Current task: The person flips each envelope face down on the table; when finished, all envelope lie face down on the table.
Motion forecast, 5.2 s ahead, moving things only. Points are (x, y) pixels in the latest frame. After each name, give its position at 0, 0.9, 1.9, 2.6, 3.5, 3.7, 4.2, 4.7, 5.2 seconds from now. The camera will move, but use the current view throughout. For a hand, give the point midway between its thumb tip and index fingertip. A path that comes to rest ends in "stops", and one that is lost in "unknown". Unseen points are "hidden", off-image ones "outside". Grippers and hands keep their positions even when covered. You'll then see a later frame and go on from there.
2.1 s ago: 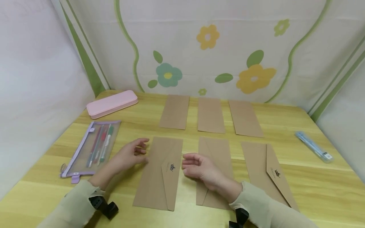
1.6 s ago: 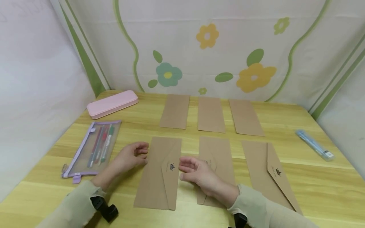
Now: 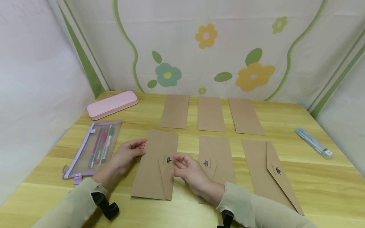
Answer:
brown paper envelope: (157, 163) (159, 160) (173, 160) (175, 162) (171, 150) (171, 151) (169, 154) (167, 158) (167, 161)
left hand: (144, 147) (153, 135) (175, 134) (180, 139) (153, 137) (156, 139) (154, 141) (154, 145) (153, 147)
right hand: (172, 166) (171, 163) (176, 149) (183, 149) (187, 146) (186, 147) (183, 153) (182, 156) (181, 158)

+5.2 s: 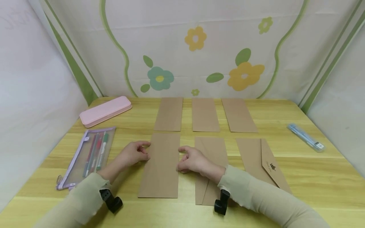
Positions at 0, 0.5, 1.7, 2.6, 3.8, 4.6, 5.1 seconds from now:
brown paper envelope: (213, 168) (213, 168) (213, 168) (212, 168) (207, 160) (207, 155) (209, 156)
left hand: (149, 152) (150, 144) (191, 147) (195, 149) (195, 137) (202, 130) (207, 129)
right hand: (177, 161) (179, 158) (232, 158) (230, 154) (224, 152) (214, 149) (211, 145)

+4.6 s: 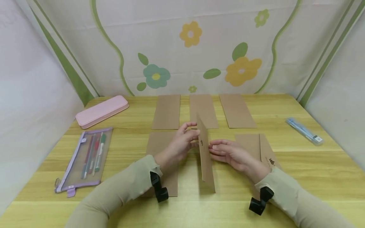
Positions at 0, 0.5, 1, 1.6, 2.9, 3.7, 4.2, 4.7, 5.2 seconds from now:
brown paper envelope: (205, 153) (207, 154) (208, 155) (210, 156) (209, 150) (210, 160) stops
left hand: (199, 127) (205, 126) (208, 127) (210, 130) (191, 136) (193, 147) (194, 148) (195, 147) (209, 143)
right hand: (212, 147) (209, 142) (209, 142) (214, 142) (225, 144) (220, 155) (220, 155) (220, 153) (233, 143)

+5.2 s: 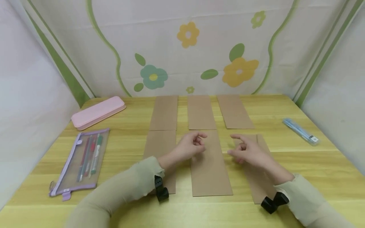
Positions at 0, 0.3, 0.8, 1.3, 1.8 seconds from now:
left hand: (207, 144) (222, 145) (237, 147) (239, 150) (238, 150)
right hand: (231, 144) (244, 142) (268, 148) (275, 155) (270, 154)

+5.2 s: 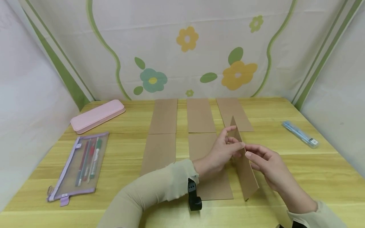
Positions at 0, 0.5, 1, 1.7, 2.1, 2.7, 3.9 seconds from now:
brown paper envelope: (244, 163) (244, 163) (247, 158) (252, 155) (254, 150) (253, 152) (253, 164)
left hand: (243, 136) (245, 137) (249, 141) (233, 146) (232, 145) (233, 144) (236, 155)
right hand: (246, 151) (247, 151) (257, 149) (269, 148) (275, 144) (269, 150) (266, 164)

